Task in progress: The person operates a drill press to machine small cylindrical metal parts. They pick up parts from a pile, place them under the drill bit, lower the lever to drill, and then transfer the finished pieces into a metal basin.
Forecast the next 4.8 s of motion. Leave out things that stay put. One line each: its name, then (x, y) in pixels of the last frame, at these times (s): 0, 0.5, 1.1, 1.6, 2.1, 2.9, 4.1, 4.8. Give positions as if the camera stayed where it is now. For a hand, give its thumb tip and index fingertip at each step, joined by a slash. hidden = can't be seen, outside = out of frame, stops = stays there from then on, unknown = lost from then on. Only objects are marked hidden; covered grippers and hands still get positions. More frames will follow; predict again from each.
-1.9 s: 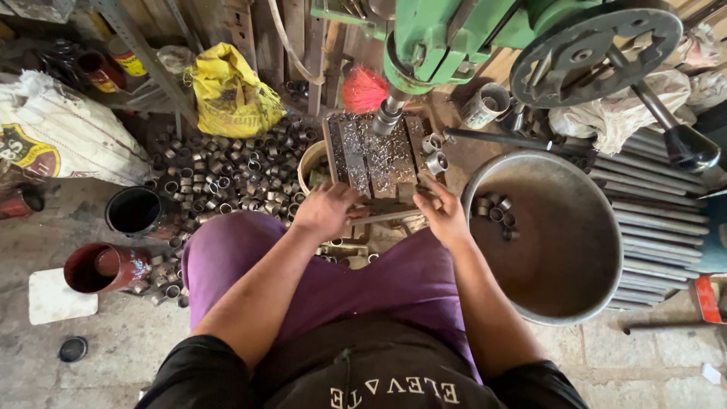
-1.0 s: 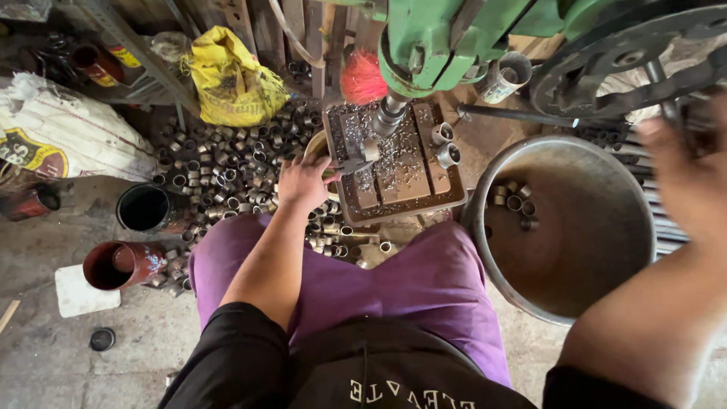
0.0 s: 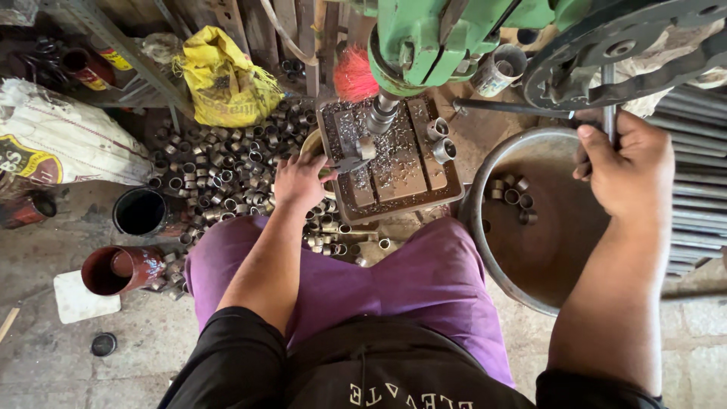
drill press feed wheel with levers: (627, 51) (632, 61) (639, 54) (642, 54) (643, 59) (647, 65) (611, 57) (611, 41)
right hand: (583, 129)/(579, 123) (572, 132)/(570, 142) (566, 125)/(568, 132) (561, 123)/(562, 127) (562, 124)/(559, 130) (633, 72)/(586, 64) (585, 116)/(590, 125) (677, 165)/outside

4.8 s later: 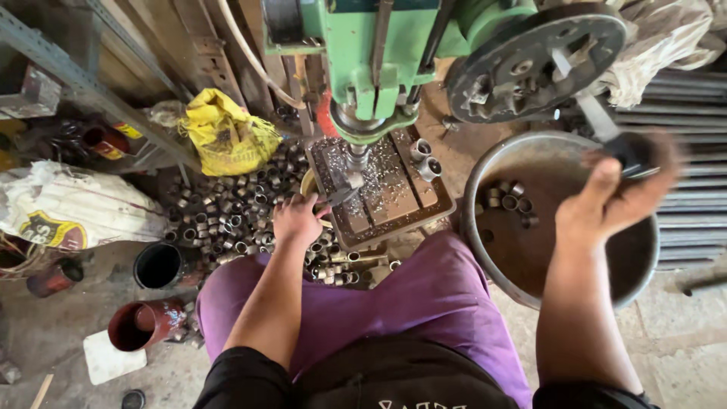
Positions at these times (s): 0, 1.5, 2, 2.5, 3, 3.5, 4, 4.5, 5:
red-handled pliers: (334, 199) (248, 215) (252, 219) (262, 220) (289, 208) (345, 242) (384, 257) (387, 257) (336, 214)
short metal sleeve: hidden hidden hidden hidden (487, 200) (456, 231) (437, 252) (421, 246) (356, 195)
left hand: (328, 207)/(315, 200) (250, 229)/(235, 219) (257, 234)/(245, 224) (263, 240)/(255, 222) (287, 227)/(286, 212) (329, 252)/(340, 246) (367, 268)/(374, 254) (364, 272)/(368, 258) (328, 219)/(319, 212)
right hand: (616, 163)/(659, 131) (471, 194)/(474, 189) (466, 197)/(475, 194) (473, 209)/(478, 203) (506, 198)/(492, 190) (473, 226)/(454, 207) (440, 240)/(420, 218) (420, 235)/(413, 219) (585, 179)/(576, 177)

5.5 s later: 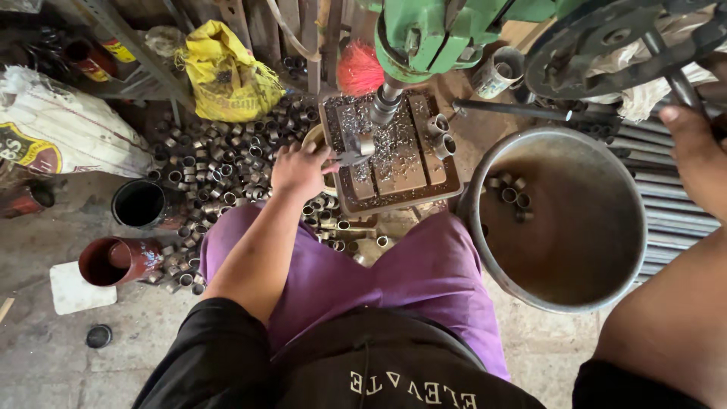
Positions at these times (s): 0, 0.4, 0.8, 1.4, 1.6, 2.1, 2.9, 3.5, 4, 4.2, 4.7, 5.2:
drill press feed wheel with levers: (622, 36) (615, 41) (608, 35) (588, 21) (586, 17) (591, 23) (587, 24) (580, 23) (575, 20) (575, 20) (578, 24) (580, 24)
right hand: (661, 115)/(659, 105) (609, 132)/(625, 101) (620, 119)/(611, 110) (570, 107)/(566, 115) (573, 102)/(572, 116) (572, 103)/(570, 117) (567, 103)/(566, 111) (561, 101)/(561, 110) (559, 99)/(559, 102) (557, 99)/(557, 101) stops

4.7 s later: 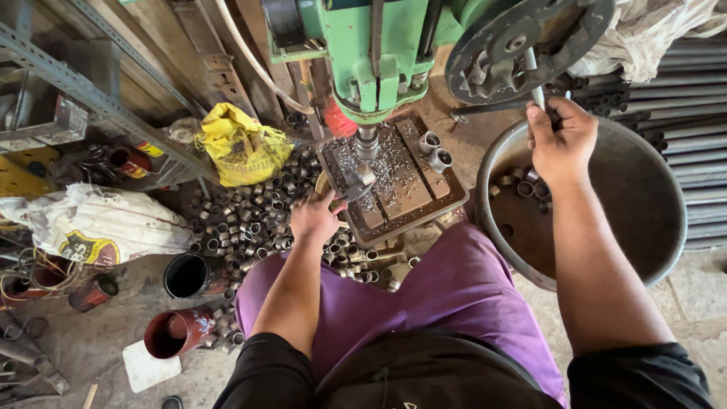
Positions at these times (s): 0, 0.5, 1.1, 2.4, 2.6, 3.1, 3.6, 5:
red-handled pliers: (350, 195) (351, 195) (349, 198) (348, 200) (348, 199) (352, 200) (342, 202) (279, 225)
drill press feed wheel with levers: (525, 43) (526, 43) (536, 46) (521, 50) (520, 47) (532, 45) (526, 44) (508, 52)
left hand: (346, 202)/(337, 191) (345, 203)/(335, 196) (344, 208)/(333, 205) (343, 207)/(330, 201) (344, 207)/(331, 200) (348, 207)/(335, 198) (330, 212)/(322, 205) (277, 242)/(266, 229)
right hand: (531, 107)/(529, 111) (531, 104)/(528, 110) (535, 67)/(528, 66) (557, 117)/(548, 102) (556, 119)/(548, 102) (610, 145)/(646, 112) (613, 161)/outside (477, 194)/(478, 186)

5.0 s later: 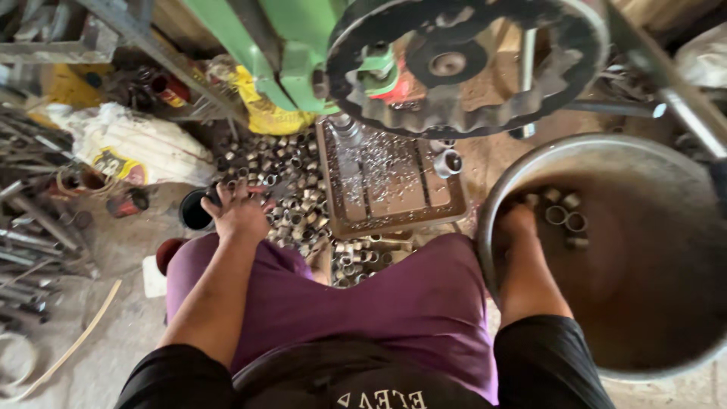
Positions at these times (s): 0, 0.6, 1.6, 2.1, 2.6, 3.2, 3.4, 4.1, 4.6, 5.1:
red-handled pliers: (270, 193) (293, 186) (358, 241) (361, 250) (368, 248) (339, 220) (332, 201) (334, 189) stops
drill press feed wheel with levers: (460, 59) (460, 59) (460, 59) (460, 59) (460, 59) (460, 59) (460, 59) (488, 98) (502, 91) (527, 77)
short metal sleeve: hidden (529, 218) (424, 247) (404, 245) (408, 239) (363, 205) (354, 183) (355, 172) stops
left hand: (264, 209)/(258, 194) (288, 206)/(281, 199) (339, 255)/(341, 240) (338, 257)/(341, 250) (337, 257)/(340, 247) (318, 230)/(320, 213) (320, 211)/(314, 199) (326, 199)/(320, 186) stops
right hand: (495, 210)/(500, 201) (545, 220)/(539, 208) (428, 237)/(431, 209) (404, 231)/(414, 211) (407, 222)/(415, 208) (486, 208)/(482, 198) outside/(714, 190) (569, 195)/(568, 148) (576, 178)/(572, 164) (529, 170)/(526, 167)

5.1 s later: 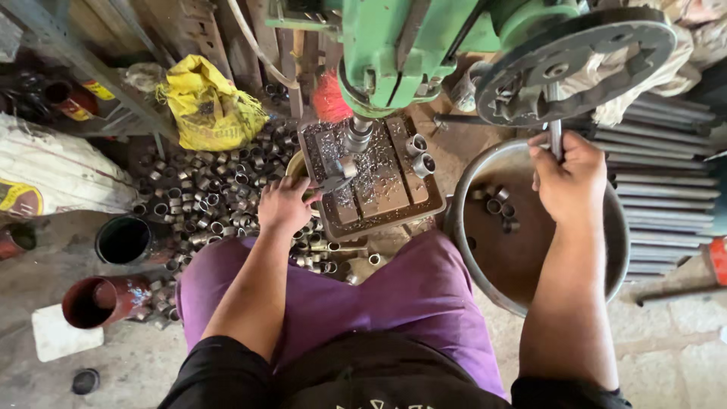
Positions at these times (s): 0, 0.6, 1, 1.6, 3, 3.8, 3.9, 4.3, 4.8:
drill press feed wheel with levers: (570, 68) (583, 76) (586, 68) (594, 66) (607, 67) (569, 74) (570, 80) (557, 78) (536, 71)
right hand: (533, 148)/(532, 146) (533, 153)/(536, 153) (531, 145)/(533, 142) (532, 142)/(534, 138) (559, 101)/(536, 100) (652, 30)/(609, 48) (612, 73)/(587, 86) (550, 143)/(548, 155) (541, 143)/(546, 115)

